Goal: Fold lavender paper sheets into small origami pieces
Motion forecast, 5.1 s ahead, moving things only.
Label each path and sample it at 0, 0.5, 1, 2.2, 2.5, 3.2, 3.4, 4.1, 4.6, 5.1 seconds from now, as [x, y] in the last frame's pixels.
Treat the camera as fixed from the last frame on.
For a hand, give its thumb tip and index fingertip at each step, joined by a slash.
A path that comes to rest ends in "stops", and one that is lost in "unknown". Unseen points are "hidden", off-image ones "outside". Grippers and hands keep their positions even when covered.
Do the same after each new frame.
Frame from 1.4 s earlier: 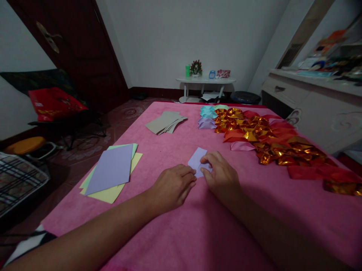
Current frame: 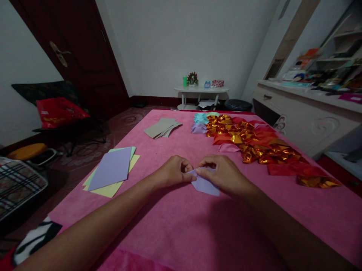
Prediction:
folded lavender origami paper: [205, 182] [194, 184] [196, 187] [193, 186] [183, 180] [191, 179] [189, 173] stops
left hand: [197, 179]/[190, 178] [194, 161]/[190, 167] [193, 163]/[191, 169] [193, 166]/[186, 172] [192, 166]/[187, 167] [192, 173]/[197, 172] [182, 189]/[193, 186] [180, 192]/[189, 189] [181, 191]/[193, 189] [183, 193]/[194, 190]
right hand: [200, 169]/[200, 171] [198, 168]/[201, 176] [194, 169]/[201, 177] [198, 170]/[197, 172] [200, 175]/[188, 169] [197, 186]/[192, 189] [196, 186]/[194, 192] [197, 180]/[196, 183] stops

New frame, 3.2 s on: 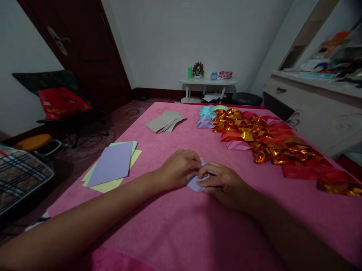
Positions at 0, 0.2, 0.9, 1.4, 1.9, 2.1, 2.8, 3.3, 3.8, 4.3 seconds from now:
folded lavender origami paper: [197, 179] [195, 172] [194, 172] [193, 172] [194, 171] [193, 171] [197, 170] [185, 175] stops
left hand: [198, 172]/[204, 171] [187, 189]/[199, 187] [185, 193]/[195, 191] [186, 192]/[200, 191] [188, 195]/[200, 191] [187, 196]/[200, 193] [182, 188]/[192, 182] [186, 195]/[190, 194] [185, 193]/[190, 193] [185, 186]/[184, 191]
right hand: [204, 188]/[198, 190] [203, 187]/[201, 193] [204, 180]/[202, 183] [201, 179]/[201, 178] [203, 179]/[203, 180] [204, 178]/[202, 180] [202, 185]/[199, 189] [200, 183]/[193, 188] [200, 182]/[191, 184] [197, 183]/[191, 186]

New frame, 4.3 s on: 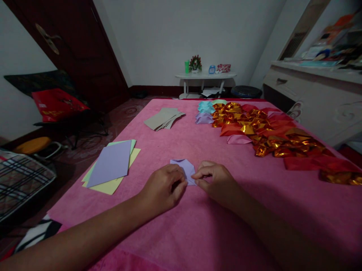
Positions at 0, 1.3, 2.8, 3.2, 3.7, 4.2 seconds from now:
left hand: [185, 183]/[185, 188] [188, 180]/[184, 185] [190, 180]/[193, 176] [188, 187]/[190, 188] [178, 180]/[181, 184] [179, 181]/[188, 182]

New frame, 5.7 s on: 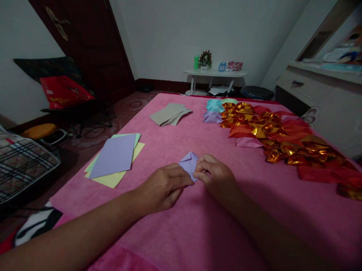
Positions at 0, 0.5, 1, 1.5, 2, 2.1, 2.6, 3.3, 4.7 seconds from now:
folded lavender origami paper: [189, 166] [190, 164] [190, 164] [191, 167] [191, 168] [191, 168] [191, 168] [192, 166] [203, 165]
left hand: [184, 186]/[198, 185] [185, 187]/[200, 186] [186, 189]/[200, 188] [187, 182]/[192, 182] [188, 175]/[189, 177] [188, 174]/[188, 176] [185, 174]/[190, 176] [185, 173]/[190, 178] unknown
right hand: [197, 173]/[199, 177] [198, 170]/[200, 175] [198, 171]/[197, 174] [200, 181]/[194, 178] [201, 182]/[197, 179] [201, 182]/[197, 180] [201, 183]/[194, 178] [198, 182]/[187, 184] [220, 163]/[211, 162]

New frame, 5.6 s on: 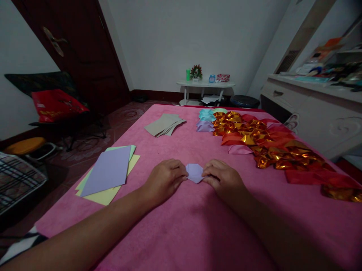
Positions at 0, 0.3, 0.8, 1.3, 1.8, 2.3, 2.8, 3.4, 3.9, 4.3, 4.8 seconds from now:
folded lavender origami paper: [195, 172] [194, 170] [193, 169] [191, 169] [198, 155] [196, 156] [195, 160] [198, 157] [200, 158] [200, 157] [203, 155]
left hand: [186, 177]/[189, 176] [187, 172]/[183, 174] [186, 171]/[180, 173] [184, 165]/[177, 167] [191, 153]/[192, 164] [193, 156]/[193, 163] [198, 159]/[195, 161] [190, 153]/[188, 158] [200, 164]/[200, 152] [197, 163]/[199, 151] [190, 158]/[197, 152]
right hand: [205, 175]/[202, 178] [205, 170]/[206, 176] [204, 168]/[207, 172] [202, 168]/[205, 170] [205, 159]/[205, 160] [205, 161]/[205, 170] [203, 162]/[203, 170] [211, 156]/[214, 171] unknown

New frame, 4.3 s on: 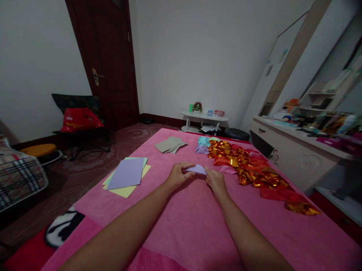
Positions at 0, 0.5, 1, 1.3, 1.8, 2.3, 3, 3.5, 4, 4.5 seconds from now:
left hand: [195, 173]/[196, 166] [190, 170]/[195, 167] [190, 169]/[192, 169] [190, 170]/[188, 174] [192, 171]/[186, 175] [191, 167]/[185, 174] [191, 167]/[187, 174] [192, 168]/[189, 174] [192, 166]/[189, 176] [188, 162]/[187, 174]

